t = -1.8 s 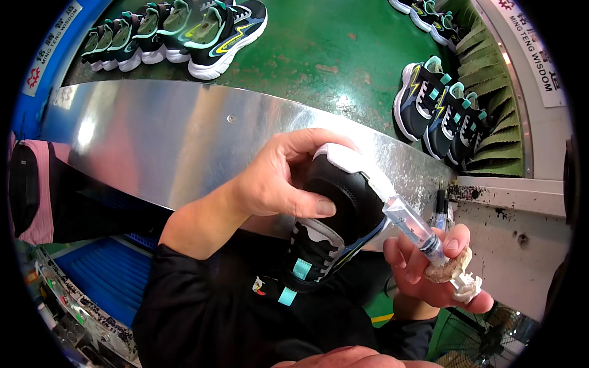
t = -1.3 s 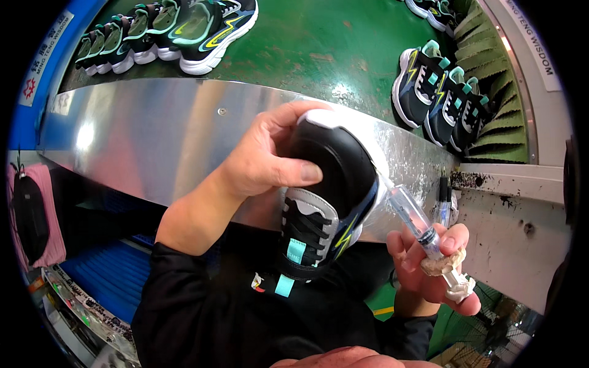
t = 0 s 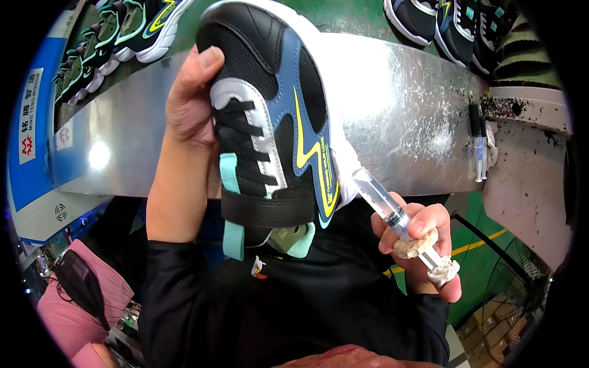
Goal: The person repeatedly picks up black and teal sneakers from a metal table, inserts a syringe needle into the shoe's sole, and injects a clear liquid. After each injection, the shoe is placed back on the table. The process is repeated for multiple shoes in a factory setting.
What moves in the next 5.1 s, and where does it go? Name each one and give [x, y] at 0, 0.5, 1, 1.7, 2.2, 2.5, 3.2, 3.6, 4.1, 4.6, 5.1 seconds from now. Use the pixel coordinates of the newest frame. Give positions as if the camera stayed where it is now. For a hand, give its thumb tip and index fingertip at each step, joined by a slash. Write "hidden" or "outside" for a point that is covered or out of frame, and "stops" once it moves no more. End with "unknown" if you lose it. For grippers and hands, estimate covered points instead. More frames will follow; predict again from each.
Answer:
clear syringe with padded plunger: [396, 219] [389, 239] [380, 236] [353, 218] [354, 227] [348, 238] [337, 249] [363, 288] [411, 314] [401, 290] [391, 278]
black and teal sneaker: [271, 133] [270, 132] [245, 135] [240, 168] [261, 174] [258, 178] [251, 183] [256, 188] [300, 182] [324, 164] [323, 144]
left hand: [193, 50]/[244, 22] [200, 50]/[224, 36] [157, 75]/[179, 68] [179, 214]/[185, 179] [245, 256]/[255, 201] [253, 264]/[270, 211] [254, 266]/[283, 219] [263, 271]/[293, 236] [334, 246]/[361, 233] [369, 216]/[387, 198] [379, 209]/[401, 186]
right hand: [457, 305]/[416, 230] [444, 306]/[402, 250] [427, 305]/[388, 246] [372, 306]/[356, 233] [369, 313]/[357, 241] [367, 325]/[347, 254] [359, 334]/[337, 266] [396, 367]/[367, 307] outside/[407, 339] [361, 343]/[385, 307] [354, 311]/[375, 289]

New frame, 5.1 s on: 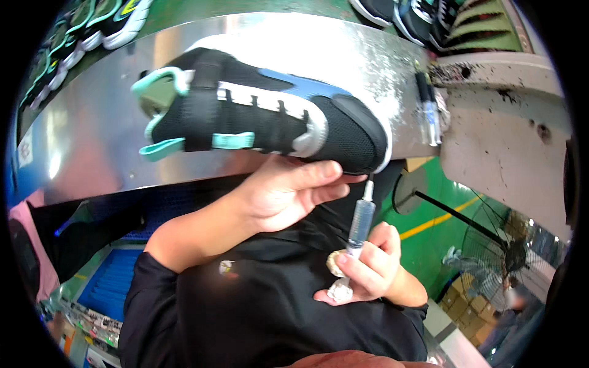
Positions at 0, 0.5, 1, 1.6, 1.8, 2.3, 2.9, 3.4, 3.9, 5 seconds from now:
clear syringe with padded plunger: [355, 243] [390, 189] [394, 164] [382, 154] [385, 153] [389, 158] [379, 163] [382, 155] [387, 153] [390, 127]
black and teal sneaker: [267, 112] [246, 139] [239, 155] [208, 84] outside outside stops
black and teal sneaker: [125, 20] [125, 20] [125, 20] [125, 20] [125, 20] [125, 20] outside [173, 79] [214, 66] [177, 114]
left hand: [328, 168]/[349, 146] [300, 205]/[319, 190] [272, 226]/[294, 213] [174, 172]/[187, 124] [271, 4]/[273, 6] outside outside [119, 112]/[114, 69] outside [192, 134]/[218, 24]
right hand: [323, 285]/[340, 256] [350, 245]/[386, 190] [378, 222]/[404, 158] [358, 213]/[383, 152] [358, 213]/[384, 152] [361, 217]/[390, 157] [350, 218]/[381, 160] [351, 201]/[382, 149] [370, 218]/[384, 150] unknown

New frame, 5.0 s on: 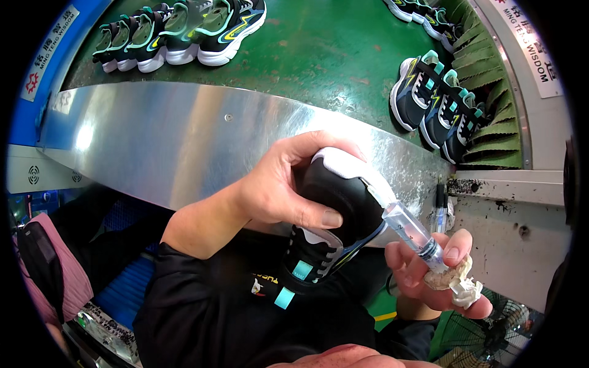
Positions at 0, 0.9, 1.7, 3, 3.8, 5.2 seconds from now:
clear syringe with padded plunger: [426, 248] [407, 245] [378, 268] [347, 265] [339, 265] [389, 327]
black and teal sneaker: [331, 216] [327, 198] [322, 193] [249, 194] [269, 220] [309, 226]
left hand: [334, 229]/[359, 159] [316, 166]/[332, 114] [303, 116]/[333, 114] [186, 174]/[192, 159] [238, 273]/[242, 226] [321, 279]/[342, 270]
right hand: [494, 309]/[451, 260] [456, 305]/[425, 251] [419, 317]/[392, 276] [356, 325]/[351, 276] [343, 327]/[343, 277] outside/[391, 342]

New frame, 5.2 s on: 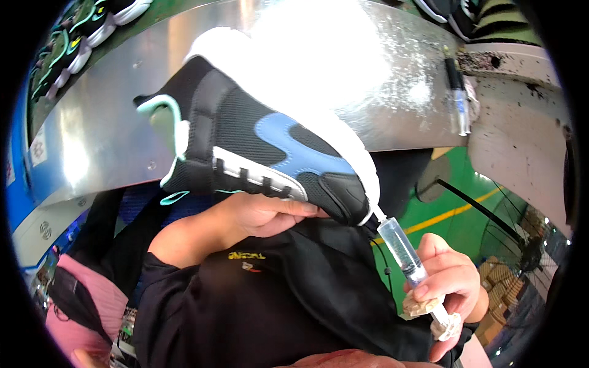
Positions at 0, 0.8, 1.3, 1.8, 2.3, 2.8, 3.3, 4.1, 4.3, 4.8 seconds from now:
clear syringe with padded plunger: [413, 271] [386, 237] [428, 225] [408, 95] [414, 97] [403, 97] [419, 129] [470, 130] [486, 118] [454, 98]
black and teal sneaker: [258, 138] [295, 94] [274, 105] outside outside stops
black and teal sneaker: [127, 9] [127, 9] [127, 9] [127, 9] [127, 9] outside [223, 49] [244, 82] [248, 91] [250, 104]
left hand: [302, 209]/[330, 189] [348, 153]/[373, 132] [324, 184]/[348, 146] [253, 8]/[256, 2] outside outside [178, 103]/[145, 42] [181, 39]/outside [181, 86]/outside [179, 110]/outside
right hand: [427, 363]/[415, 301] [352, 276]/[369, 251] [367, 279]/[414, 239] [368, 143]/[407, 95] [370, 149]/[407, 100] [367, 154]/[402, 98] [401, 193]/[417, 130] [526, 269]/[493, 146] unknown

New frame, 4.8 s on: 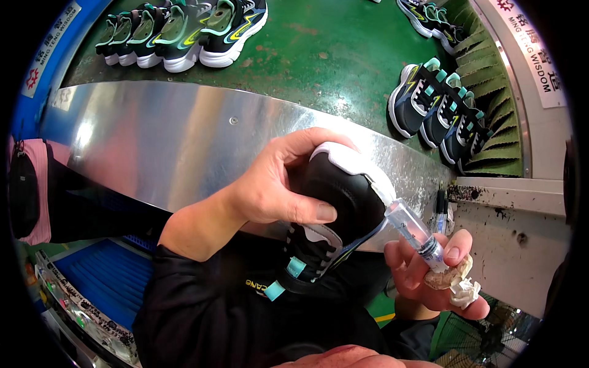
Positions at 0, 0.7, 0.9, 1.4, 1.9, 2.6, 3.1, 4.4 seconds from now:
clear syringe with padded plunger: [428, 248] [409, 245] [400, 246] [378, 260] [365, 276] [347, 264] [334, 263] [381, 328]
black and teal sneaker: [331, 216] [321, 198] [321, 191] [329, 189] [293, 189] [250, 193] [258, 215] [305, 228]
left hand: [328, 223]/[354, 150] [308, 169]/[325, 112] [304, 156]/[321, 112] [297, 131]/[331, 113] [263, 98]/[275, 102] [181, 150]/[198, 143] [209, 254]/[210, 215] [317, 280]/[338, 270]
right hand: [489, 312]/[451, 258] [456, 306]/[424, 255] [446, 307]/[414, 256] [420, 318]/[389, 270] [403, 327]/[374, 285] [361, 326]/[352, 276] [338, 324]/[336, 276] outside/[382, 342]

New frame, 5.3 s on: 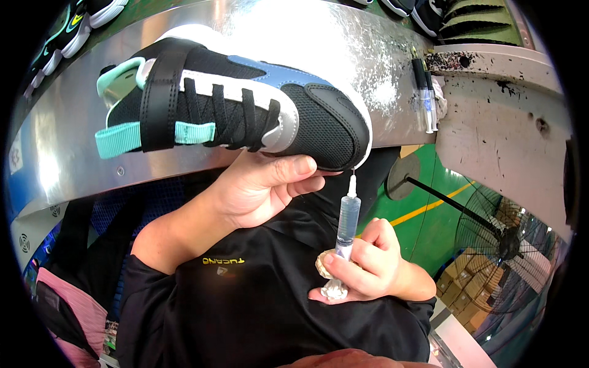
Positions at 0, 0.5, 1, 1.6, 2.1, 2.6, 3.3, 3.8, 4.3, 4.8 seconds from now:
clear syringe with padded plunger: [345, 241] [381, 205] [361, 100] [375, 113] [386, 135] [393, 138] [450, 137] [414, 104] [417, 122] [375, 127]
black and teal sneaker: [239, 109] [195, 132] outside outside stops
black and teal sneaker: [105, 11] [105, 11] [105, 11] [105, 11] outside [194, 57] [203, 84] [196, 109] [201, 94] [192, 87]
left hand: [308, 163]/[323, 140] [237, 216]/[261, 166] outside [90, 27]/[66, 35] unknown
right hand: [320, 281]/[327, 258] [330, 269]/[365, 220] [321, 156]/[359, 100] [343, 182]/[374, 114] [362, 194]/[382, 135] [397, 187]/[396, 131] [528, 256]/[495, 153] unknown

